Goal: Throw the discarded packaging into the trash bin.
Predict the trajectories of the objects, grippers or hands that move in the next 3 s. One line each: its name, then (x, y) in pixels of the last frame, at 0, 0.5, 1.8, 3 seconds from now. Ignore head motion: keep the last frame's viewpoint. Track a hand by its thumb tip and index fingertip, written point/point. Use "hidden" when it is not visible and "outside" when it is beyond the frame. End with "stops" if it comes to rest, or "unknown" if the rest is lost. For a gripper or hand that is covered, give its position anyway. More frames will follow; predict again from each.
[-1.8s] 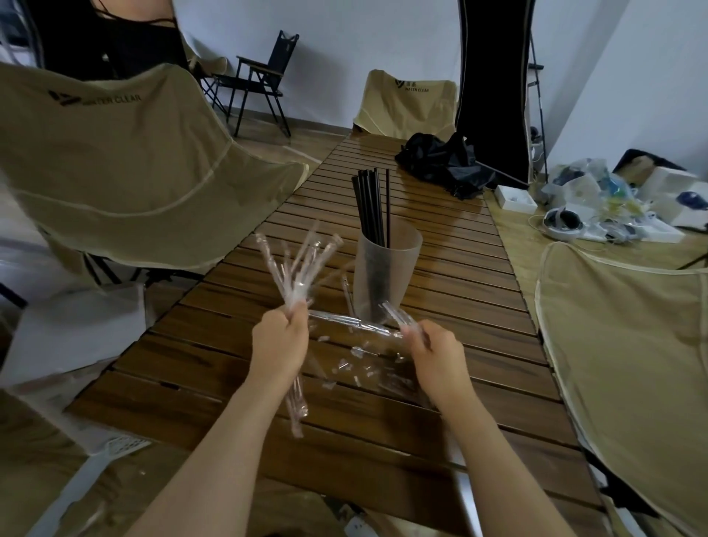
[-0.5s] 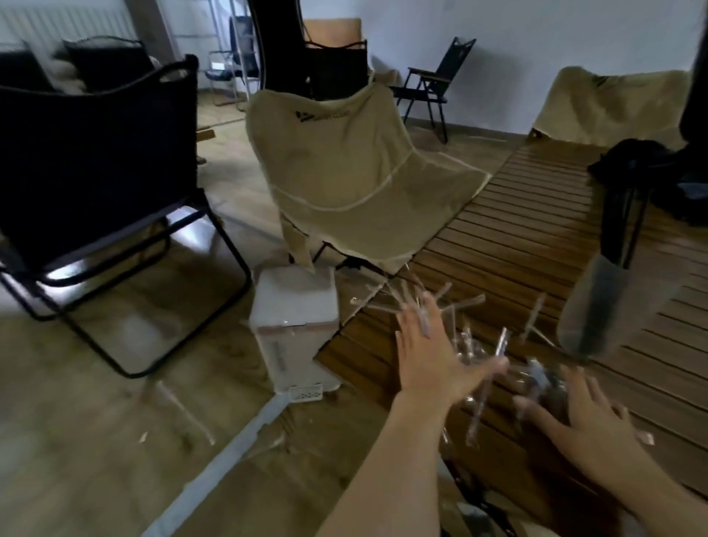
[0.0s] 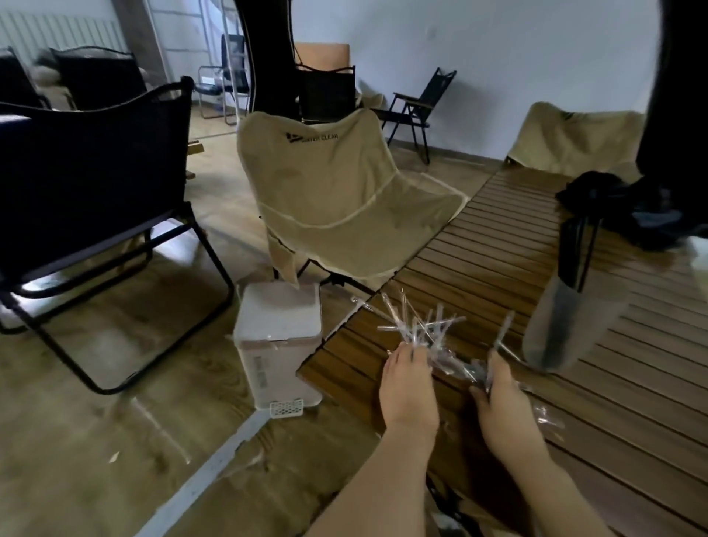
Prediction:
bunch of clear plastic straw wrappers: (434, 345) (423, 332) (419, 324) (441, 327)
left hand: (428, 369)/(430, 343) (404, 359)/(408, 313) (434, 359)/(426, 307) (458, 354)/(428, 305)
right hand: (471, 390)/(486, 349) (458, 340)/(485, 323) (428, 326)/(436, 302) (482, 294)/(464, 301)

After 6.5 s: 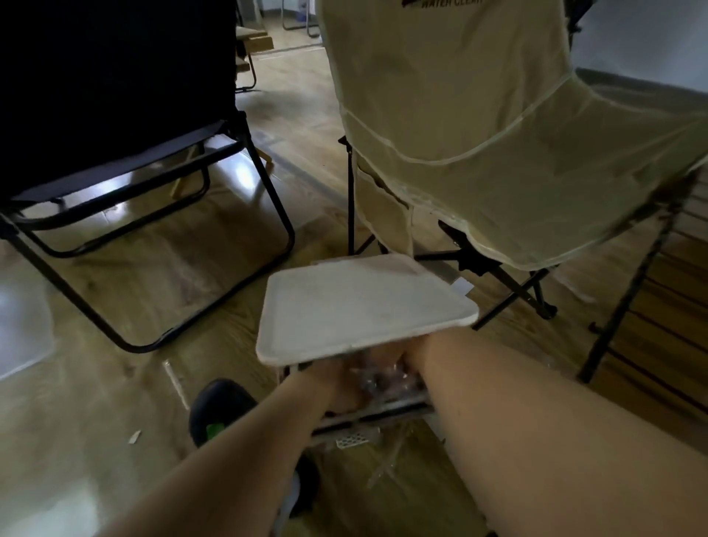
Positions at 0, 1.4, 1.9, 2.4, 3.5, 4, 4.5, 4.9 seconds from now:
bunch of clear plastic straw wrappers: hidden (337, 369) (363, 385) (373, 364) (437, 481) stops

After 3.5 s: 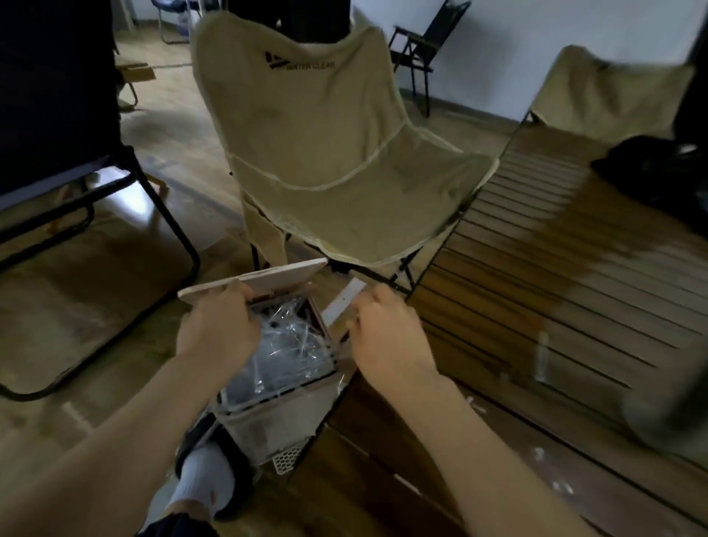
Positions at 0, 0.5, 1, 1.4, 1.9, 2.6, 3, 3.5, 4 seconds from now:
long clear straw wrapper: (401, 344) (401, 344) (401, 344) (401, 344) (397, 334) (368, 329) hidden hidden hidden
small clear wrapper scrap: (541, 357) (518, 346) (586, 416) (519, 379) (490, 371) (452, 342) hidden hidden hidden
left hand: (249, 312)/(253, 295) (275, 367)/(282, 331) (428, 448)/(427, 355) (437, 394)/(440, 346) (418, 378)/(423, 339) (393, 367)/(397, 330) (275, 326)/(276, 296) (328, 340)/(340, 322) (555, 484)/(546, 418)
right hand: (351, 318)/(352, 307) (508, 369)/(510, 335) (518, 435)/(566, 401) (481, 407)/(503, 370) (447, 399)/(475, 361) (437, 385)/(450, 339) (292, 336)/(288, 318) (455, 351)/(479, 286) (584, 480)/(630, 453)

